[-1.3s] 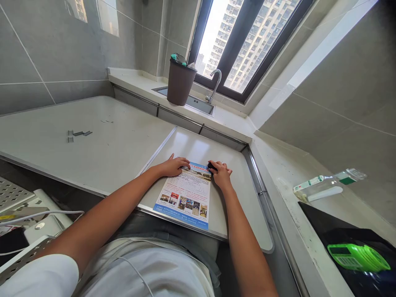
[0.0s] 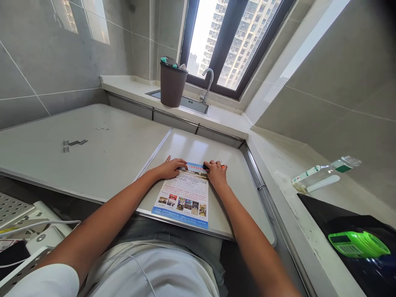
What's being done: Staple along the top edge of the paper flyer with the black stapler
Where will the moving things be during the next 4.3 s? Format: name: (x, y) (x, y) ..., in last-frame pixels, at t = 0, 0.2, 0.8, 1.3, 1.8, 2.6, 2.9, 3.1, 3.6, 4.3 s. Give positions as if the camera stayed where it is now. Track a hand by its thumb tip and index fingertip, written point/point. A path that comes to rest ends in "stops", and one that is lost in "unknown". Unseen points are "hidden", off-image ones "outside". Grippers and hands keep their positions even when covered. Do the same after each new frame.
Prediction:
black stapler: (206, 167) (207, 165) (217, 159) (193, 173) (215, 178) (217, 182) (217, 182) (217, 182) (217, 182) (192, 173)
blue and white paper flyer: (185, 193) (185, 193) (185, 193) (193, 191) (215, 196) (214, 197) (214, 197) (214, 197) (214, 197) (189, 186)
left hand: (176, 172)/(187, 170) (176, 172)/(187, 170) (175, 170)/(187, 170) (169, 157)/(175, 159) (171, 162)/(177, 164) (171, 162)/(177, 162) (171, 162)/(177, 163) (171, 162)/(177, 162) (171, 162)/(177, 162) (152, 142)/(152, 143)
right hand: (210, 169)/(203, 166) (210, 168)/(205, 162) (216, 164)/(218, 158) (197, 180)/(196, 171) (216, 183)/(216, 174) (215, 165)/(218, 162) (215, 165)/(218, 162) (215, 165)/(217, 162) (215, 166)/(217, 161) (190, 158)/(192, 153)

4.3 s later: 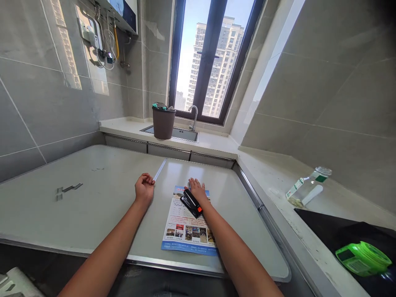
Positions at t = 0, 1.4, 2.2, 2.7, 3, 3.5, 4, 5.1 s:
black stapler: (191, 203) (196, 206) (195, 201) (191, 198) (192, 199) (193, 199) (194, 199) (193, 194)
blue and white paper flyer: (189, 219) (195, 223) (196, 223) (195, 224) (195, 224) stops
left hand: (149, 177)/(149, 178) (168, 188)/(169, 190) (181, 202)/(183, 200) (182, 205)/(184, 199) (183, 203)/(183, 201) (182, 206)/(182, 201) (182, 205)/(182, 201) (183, 192)/(182, 191)
right hand: (187, 187)/(188, 181) (197, 190)/(197, 189) (193, 211)/(193, 199) (196, 202)/(192, 194) (196, 201)/(193, 192) (198, 204)/(196, 197) (205, 191)/(205, 201) (201, 197)/(194, 192)

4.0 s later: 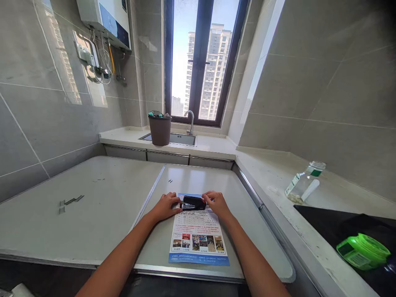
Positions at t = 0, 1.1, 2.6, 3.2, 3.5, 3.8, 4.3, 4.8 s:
left hand: (181, 210)/(181, 206) (181, 196)/(181, 195) (178, 194)/(179, 195) (176, 190)/(176, 193) (180, 195)/(179, 195) (183, 200)/(182, 199) (184, 204)/(188, 199) (182, 199)/(186, 195)
right hand: (204, 194)/(204, 204) (200, 200)/(192, 195) (192, 208)/(185, 207) (201, 207)/(203, 201) (201, 212)/(203, 206) (198, 205)/(199, 200) (193, 207)/(188, 199) (201, 196)/(197, 190)

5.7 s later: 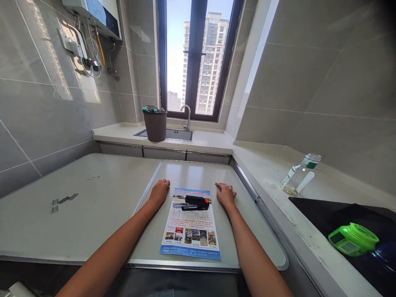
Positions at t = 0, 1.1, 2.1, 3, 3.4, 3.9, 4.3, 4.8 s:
black stapler: (196, 203) (196, 203) (194, 201) (188, 204) (190, 203) (217, 204) (220, 206) (220, 206)
blue and white paper flyer: (191, 222) (191, 222) (191, 222) (191, 222) (193, 221) (222, 224) stops
left hand: (166, 186)/(170, 188) (172, 193)/(176, 194) (180, 207)/(182, 207) (178, 205)/(181, 202) (173, 192)/(175, 194) (166, 192)/(171, 194) (164, 189)/(168, 192) (163, 187)/(167, 190)
right hand: (220, 191)/(215, 185) (216, 188)/(213, 185) (192, 210)/(188, 196) (184, 209)/(184, 200) (189, 207)/(188, 201) (217, 209)/(215, 202) (218, 193)/(218, 192) (213, 192)/(211, 188)

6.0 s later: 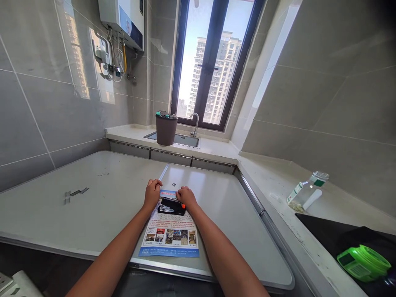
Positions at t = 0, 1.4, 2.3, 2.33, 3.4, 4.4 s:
black stapler: (172, 206) (202, 211) (200, 211) stops
blue and white paper flyer: (171, 222) (205, 227) stops
left hand: (158, 185)/(162, 187) (172, 194)/(174, 199) (181, 206)/(184, 209) (181, 206)/(184, 209) (180, 206)/(182, 208) (187, 212)/(189, 209)
right hand: (177, 193)/(177, 197) (203, 197)/(205, 203) (201, 197)/(202, 202) (201, 197)/(202, 202) (197, 213)/(197, 205) (211, 200)/(210, 209)

